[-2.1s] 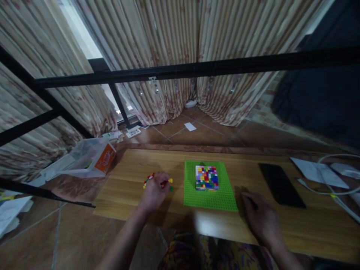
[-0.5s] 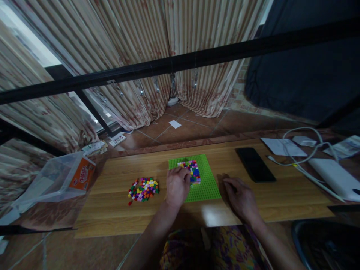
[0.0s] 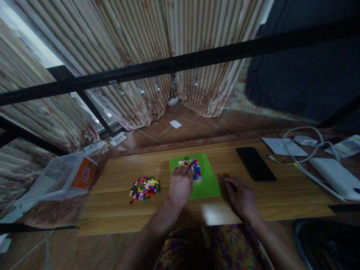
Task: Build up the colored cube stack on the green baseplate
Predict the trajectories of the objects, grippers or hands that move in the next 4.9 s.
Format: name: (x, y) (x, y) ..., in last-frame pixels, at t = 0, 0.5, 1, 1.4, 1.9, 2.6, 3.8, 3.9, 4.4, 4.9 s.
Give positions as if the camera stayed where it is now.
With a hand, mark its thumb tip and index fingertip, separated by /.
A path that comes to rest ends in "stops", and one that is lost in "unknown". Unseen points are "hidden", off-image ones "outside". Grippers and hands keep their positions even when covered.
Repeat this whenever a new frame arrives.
left hand: (190, 175)/(192, 178) (190, 176)/(192, 177) (190, 179)/(194, 175) (180, 189)/(183, 180) (150, 199)/(154, 194) (157, 192)/(158, 192) (163, 188)/(170, 182) (168, 184)/(174, 180) (186, 171)/(193, 168) (188, 170)/(194, 168)

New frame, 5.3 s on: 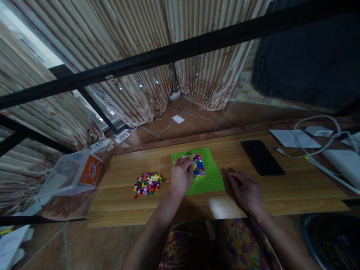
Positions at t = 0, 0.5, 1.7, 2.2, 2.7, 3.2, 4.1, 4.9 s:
small dark green cube: (164, 180) (164, 180) (164, 180) hidden hidden hidden (186, 168) hidden
left hand: (191, 165)/(198, 166) (188, 168)/(194, 163) (187, 175)/(195, 164) (172, 174)/(175, 164) (158, 186)/(163, 179) (164, 182)/(167, 180) (188, 167)/(192, 166) (186, 167)/(189, 165)

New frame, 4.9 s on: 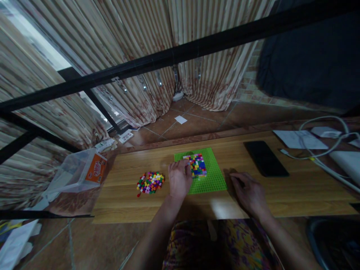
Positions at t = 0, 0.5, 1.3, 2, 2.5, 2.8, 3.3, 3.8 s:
left hand: (187, 166)/(190, 164) (191, 162)/(185, 155) (188, 160)/(184, 154) (161, 183)/(164, 178) (156, 175)/(160, 175) (156, 175)/(160, 174) (162, 170)/(165, 172) (184, 175)/(187, 172)

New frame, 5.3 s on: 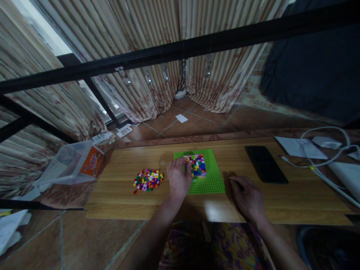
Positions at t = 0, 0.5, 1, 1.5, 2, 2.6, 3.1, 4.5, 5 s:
left hand: (188, 164)/(188, 162) (191, 164)/(187, 161) (192, 165)/(189, 163) (164, 181)/(164, 173) (162, 178)/(164, 174) (165, 175)/(166, 176) (165, 174)/(168, 172) (188, 166)/(194, 156) (187, 173)/(190, 164)

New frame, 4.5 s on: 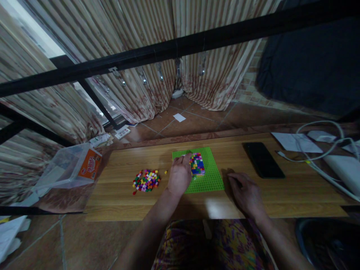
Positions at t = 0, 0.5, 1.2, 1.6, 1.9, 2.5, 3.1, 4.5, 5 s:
left hand: (187, 165)/(192, 155) (186, 172)/(188, 163) (187, 175)/(191, 164) (187, 177)/(191, 164) (168, 175)/(170, 167) (164, 175)/(169, 174) (188, 168)/(191, 168) (188, 163)/(182, 154) (189, 164)/(183, 155)

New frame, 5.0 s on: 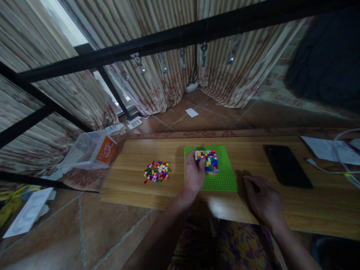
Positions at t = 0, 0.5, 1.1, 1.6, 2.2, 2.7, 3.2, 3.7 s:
small building cube: hidden hidden hidden (176, 158) (197, 160) (197, 157) stops
left hand: (202, 160)/(196, 151) (190, 158)/(186, 149) (165, 164)/(168, 165) (175, 160)/(179, 161) (198, 161)/(202, 160) (198, 160)/(200, 158) (198, 162)/(197, 156) (197, 158)/(197, 155)

